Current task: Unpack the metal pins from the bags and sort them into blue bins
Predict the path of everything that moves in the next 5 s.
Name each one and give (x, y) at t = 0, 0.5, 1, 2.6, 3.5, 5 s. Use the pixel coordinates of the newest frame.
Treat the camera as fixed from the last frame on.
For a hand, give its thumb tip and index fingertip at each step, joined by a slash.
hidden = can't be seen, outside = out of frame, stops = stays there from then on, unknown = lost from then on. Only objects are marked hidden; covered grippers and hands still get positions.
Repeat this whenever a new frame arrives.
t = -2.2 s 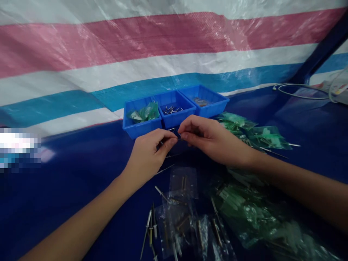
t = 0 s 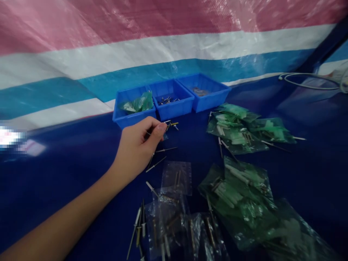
brass-tipped metal rivet pin: (172, 125) (174, 126) (178, 124) (182, 125) (180, 127) (181, 132)
left hand: (165, 126)/(164, 138) (166, 126)/(165, 139) (167, 125)/(169, 139) (175, 126)/(174, 136) (173, 129)/(174, 138) (176, 132)/(177, 144)

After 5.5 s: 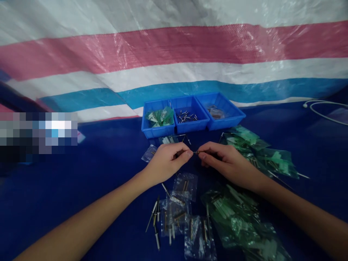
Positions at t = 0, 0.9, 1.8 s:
right hand: (198, 154)/(195, 158) (200, 155)/(199, 164) (199, 155)/(199, 165)

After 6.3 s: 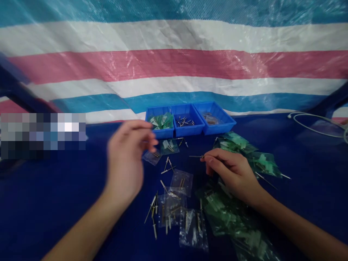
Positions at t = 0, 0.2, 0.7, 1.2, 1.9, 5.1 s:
brass-tipped metal rivet pin: (198, 157) (206, 147) (193, 152) (193, 157) (192, 148) hidden
left hand: (161, 130)/(164, 131) (192, 147)/(197, 151) (187, 154)/(190, 155) (189, 154)/(191, 158) (184, 146)/(187, 147) unknown
right hand: (205, 157)/(204, 168) (213, 149)/(209, 160) (201, 154)/(199, 168) (195, 155)/(196, 168) (199, 149)/(196, 157) (210, 144)/(204, 146)

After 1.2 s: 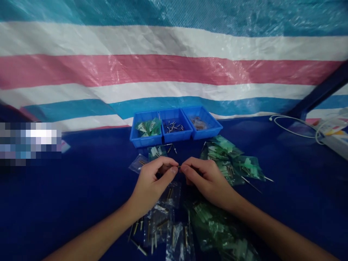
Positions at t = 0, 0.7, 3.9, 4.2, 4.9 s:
brass-tipped metal rivet pin: (179, 167) (179, 158) hidden hidden hidden
green plastic bag of pins: (227, 170) (227, 170) (227, 170) (227, 170) (218, 163)
left hand: (176, 165)/(178, 168) (170, 157)/(174, 156) unknown
right hand: (182, 166)/(183, 179) (186, 158)/(183, 167) (198, 151)/(192, 154) (207, 145)/(201, 145) (210, 157)/(195, 153)

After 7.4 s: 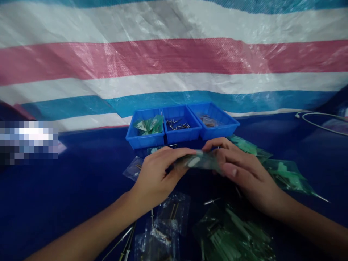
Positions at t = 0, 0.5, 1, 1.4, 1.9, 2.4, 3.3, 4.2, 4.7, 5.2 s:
green plastic bag of pins: (200, 160) (202, 155) (201, 157) (200, 154) (197, 156) (199, 160) (197, 158) (197, 167) (198, 163) (199, 167)
left hand: (193, 158)/(200, 155) (179, 160)/(189, 140) (191, 163)/(200, 155) (188, 159)/(189, 165) (183, 154)/(185, 153) (187, 162)/(193, 156) (185, 161)/(200, 153) (183, 166)/(205, 159) (190, 159)/(187, 182) (186, 165)/(202, 160)
right hand: (214, 165)/(227, 181) (203, 161)/(205, 168) (213, 159)/(195, 153) (202, 157)/(215, 180) (199, 162)/(206, 174) (206, 157)/(199, 137) (206, 150)/(219, 176) (198, 159)/(210, 179) (199, 169)/(200, 181) (199, 156)/(195, 166)

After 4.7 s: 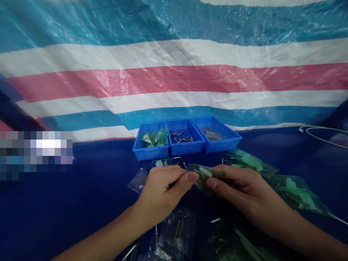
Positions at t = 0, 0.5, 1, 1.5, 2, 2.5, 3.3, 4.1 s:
green plastic bag of pins: (203, 177) (204, 181) (202, 170) (193, 167) (154, 138) (155, 135) stops
small green plastic bag of pins: (160, 164) (160, 164) (160, 164) (160, 164) (160, 164) (160, 164) (158, 152) (209, 178)
left hand: (196, 172)/(193, 195) (191, 177)/(207, 173) (183, 169)/(191, 159) (183, 162)/(192, 162) (144, 139)/(150, 137) (155, 145)/(160, 140) (164, 147)/(170, 142) (207, 175)/(200, 186)
right hand: (205, 182)/(206, 195) (204, 169)/(200, 180) (206, 171)/(214, 189) (215, 154)/(208, 175) (208, 172)/(218, 198) (205, 177)/(227, 201) (207, 177)/(216, 201) (203, 177)/(204, 195)

